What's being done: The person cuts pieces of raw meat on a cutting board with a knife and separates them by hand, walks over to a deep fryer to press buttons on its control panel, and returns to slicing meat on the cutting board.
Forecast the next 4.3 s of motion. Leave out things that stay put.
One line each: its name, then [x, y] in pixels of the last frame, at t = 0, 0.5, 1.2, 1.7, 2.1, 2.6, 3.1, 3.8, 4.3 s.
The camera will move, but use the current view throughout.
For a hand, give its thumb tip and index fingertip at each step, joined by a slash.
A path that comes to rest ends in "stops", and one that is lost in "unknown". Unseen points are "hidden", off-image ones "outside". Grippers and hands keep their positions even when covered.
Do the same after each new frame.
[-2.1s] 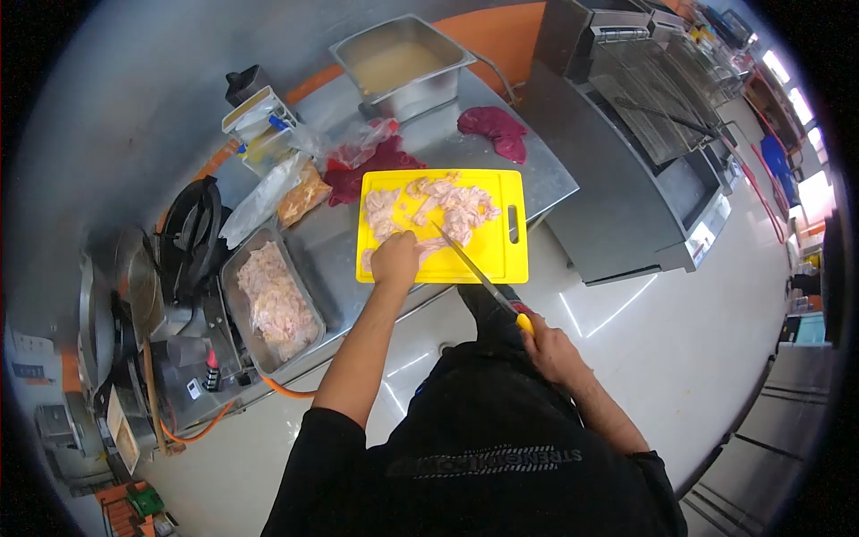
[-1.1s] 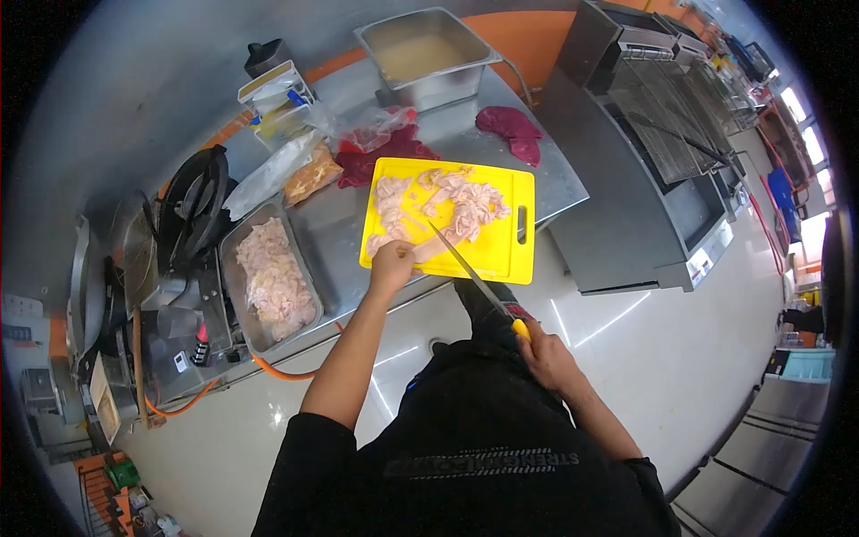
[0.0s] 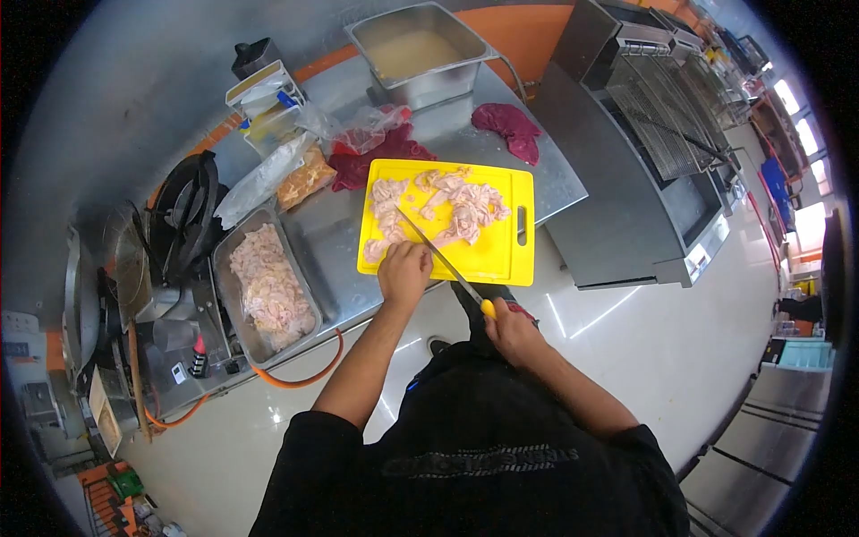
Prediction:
yellow-handled knife: [450, 267] [484, 300] [483, 287] [481, 293] [467, 274] [480, 286] [509, 288] [488, 290] [471, 294]
strip of raw chicken skin: [432, 244] [440, 240] [436, 246] [436, 246] [433, 242] [391, 220] hidden hidden hidden
strip of raw chicken skin: hidden hidden hidden hidden hidden [450, 237] [447, 238] [428, 250] [426, 252]
left hand: [427, 253]/[423, 250] [389, 232]/[387, 230] [423, 256]/[422, 247] [431, 246]/[427, 240] [433, 249]/[431, 239] [392, 222]/[386, 216] [442, 236]/[439, 220] [414, 242]/[407, 235] [413, 247]/[404, 241]
right hand: [485, 315]/[495, 309] [527, 352]/[537, 343] [524, 344]/[532, 337] [519, 347]/[529, 341] [497, 324]/[507, 320] [516, 335]/[527, 330] [541, 347]/[549, 344] [523, 342]/[531, 336] [513, 345]/[521, 337]

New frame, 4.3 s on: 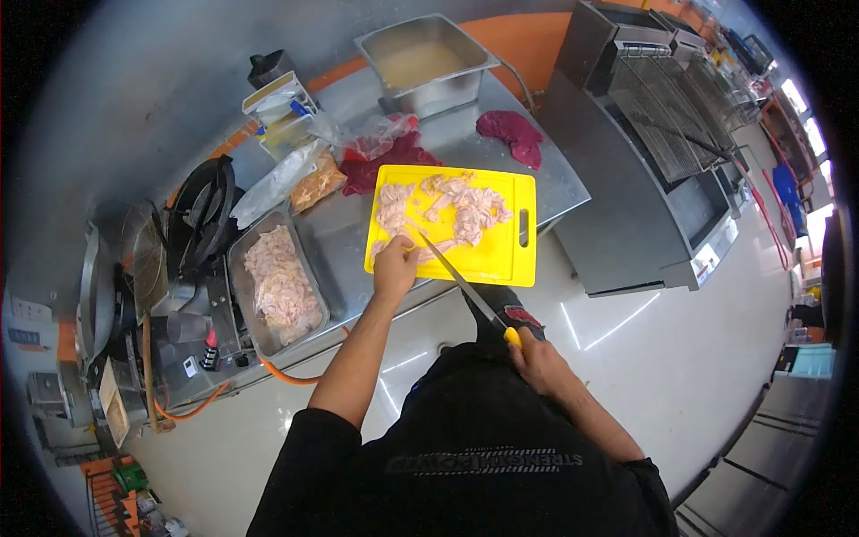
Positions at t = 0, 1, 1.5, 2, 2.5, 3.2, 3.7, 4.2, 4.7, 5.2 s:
yellow-handled knife: [471, 293] [451, 272] [484, 291] [479, 294] [467, 272] [529, 204] [514, 191] stops
wide piece of raw chicken skin: hidden hidden hidden hidden hidden hidden hidden [450, 190] [424, 231] [437, 284]
left hand: [418, 248]/[410, 242] [381, 214]/[377, 212] [402, 235]/[406, 212] [442, 246]/[440, 241] [434, 241]/[432, 237] [450, 248]/[456, 236] [403, 207]/[406, 192] [444, 197]/[439, 200] [405, 205]/[415, 209] [434, 272]/[424, 283]
right hand: [512, 343]/[521, 335] [483, 319]/[495, 315] [515, 343]/[526, 340] [510, 347]/[522, 345] [493, 319]/[504, 318] [547, 258]/[557, 247] [537, 243]/[544, 222] [500, 238]/[507, 213] [432, 246]/[437, 233] [432, 290]/[440, 283]

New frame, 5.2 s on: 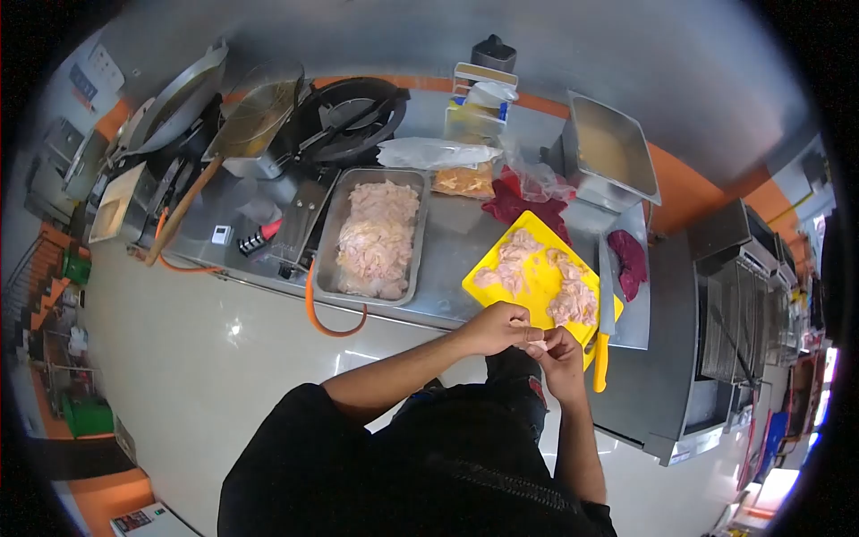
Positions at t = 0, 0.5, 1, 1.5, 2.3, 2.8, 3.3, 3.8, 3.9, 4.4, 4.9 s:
yellow-handled knife: [607, 311] [607, 311] [607, 311] [607, 308] [532, 360] [533, 363] [522, 333] [541, 372] [541, 369] [523, 331] [536, 371]
wide piece of raw chicken skin: [534, 344] [530, 338] [540, 313] [534, 298] stops
left hand: [540, 334]/[522, 335] [526, 316]/[521, 306] [515, 282]/[515, 274] [501, 325]/[506, 320] [505, 304]/[502, 298] [512, 302]/[508, 299] [506, 304]/[506, 301] [504, 302]/[502, 293] [507, 303]/[505, 292] [512, 317]/[510, 313] [502, 266]/[498, 262]
right hand: [528, 345]/[538, 345] [532, 347]/[546, 345] [572, 324]/[573, 331] [595, 350]/[608, 337] [545, 421]/[554, 406] [551, 424]/[563, 399] [540, 392]/[547, 377] [557, 433]/[567, 423] [557, 430]/[567, 419] [540, 389]/[548, 383] [553, 441]/[564, 436]

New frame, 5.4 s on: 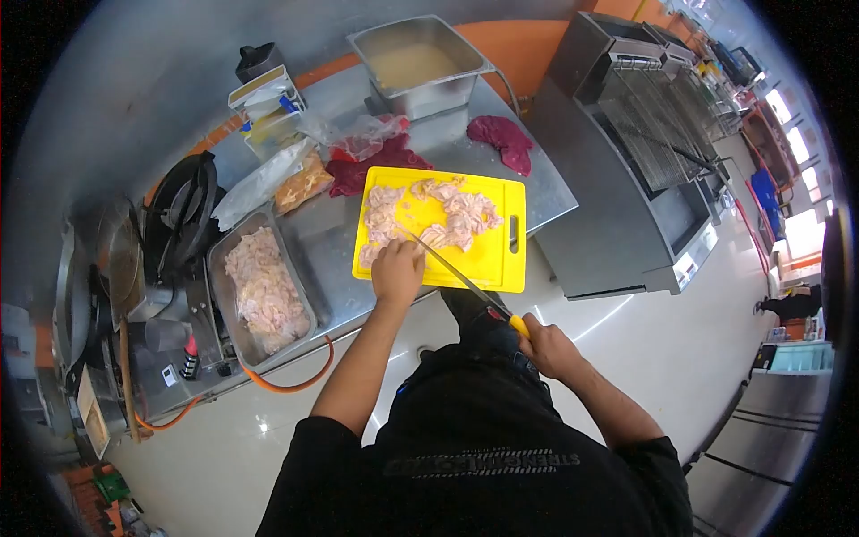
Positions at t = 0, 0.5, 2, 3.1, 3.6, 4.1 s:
yellow-handled knife: [470, 283] [464, 286] [517, 265] [473, 295] [454, 276] [489, 300]
small piece of raw chicken skin: hidden hidden [436, 207] [430, 242] stops
left hand: [421, 254]/[413, 246] [417, 251]/[413, 248] [428, 196]/[434, 188] [421, 256]/[416, 253] [419, 256]/[417, 253] [391, 214]/[385, 196]
right hand: [519, 337]/[524, 319] [507, 336]/[512, 317] [551, 323]/[558, 322] [516, 341]/[524, 336] [493, 319]/[503, 313] [532, 351]/[540, 348]

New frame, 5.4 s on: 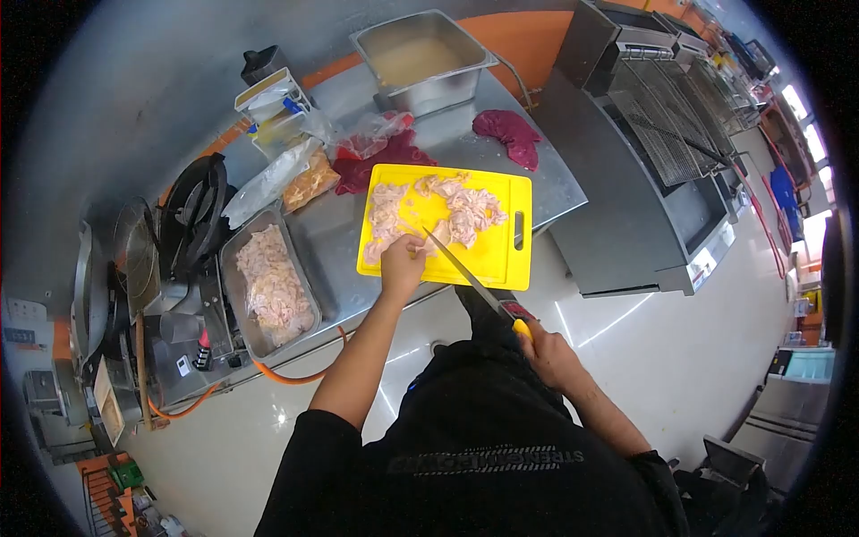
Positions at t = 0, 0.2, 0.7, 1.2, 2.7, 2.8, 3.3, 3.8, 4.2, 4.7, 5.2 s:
yellow-handled knife: [479, 286] [479, 287] [473, 288] [483, 301] [483, 284] [493, 278] [529, 235] [507, 192] stops
small piece of raw chicken skin: [425, 244] [424, 244] [433, 238] [440, 235] hidden hidden hidden hidden hidden hidden hidden
left hand: [423, 251]/[419, 239] [418, 249]/[414, 237] [425, 244]/[422, 242] [392, 235]/[394, 228] [393, 200]/[396, 195] [390, 207]/[394, 196] [406, 212]/[409, 203] [444, 239]/[448, 224] [398, 203]/[398, 194] [399, 208]/[399, 199] [396, 196]/[384, 190]
right hand: [521, 334]/[530, 330] [521, 334]/[531, 331] [508, 335]/[520, 331] [523, 352]/[535, 348] [518, 333]/[522, 327] [524, 333]/[528, 330] [546, 280]/[546, 291] [530, 240]/[537, 222] [558, 270]/[569, 242] [596, 345]/[609, 325] [625, 364]/[633, 350]

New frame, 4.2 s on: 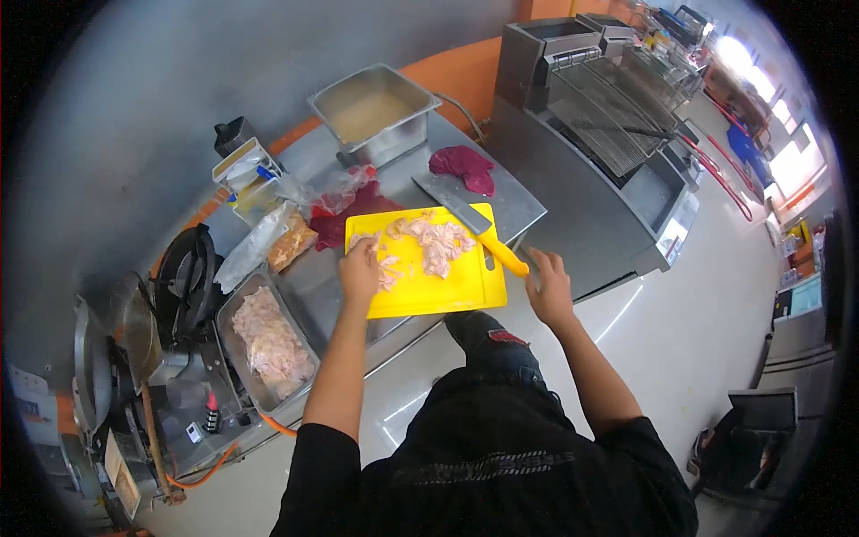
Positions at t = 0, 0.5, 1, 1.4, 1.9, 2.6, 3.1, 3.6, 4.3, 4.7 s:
left hand: [373, 249]/[372, 240] [375, 253]/[374, 244] [371, 243]/[359, 239] [382, 222]/[368, 222] [361, 205]/[349, 206] [539, 249]/[523, 252] [567, 266]/[550, 271] [573, 284]/[553, 292] [560, 323]/[535, 335] [520, 429]/[491, 431]
right hand: [529, 278]/[533, 250] [584, 339]/[592, 317] [621, 352]/[625, 337] [666, 351]/[668, 343] [670, 326]/[674, 321] [690, 309]/[691, 308] [695, 251]/[696, 248] [697, 168]/[701, 163] [703, 167]/[709, 163] [705, 176]/[712, 172]

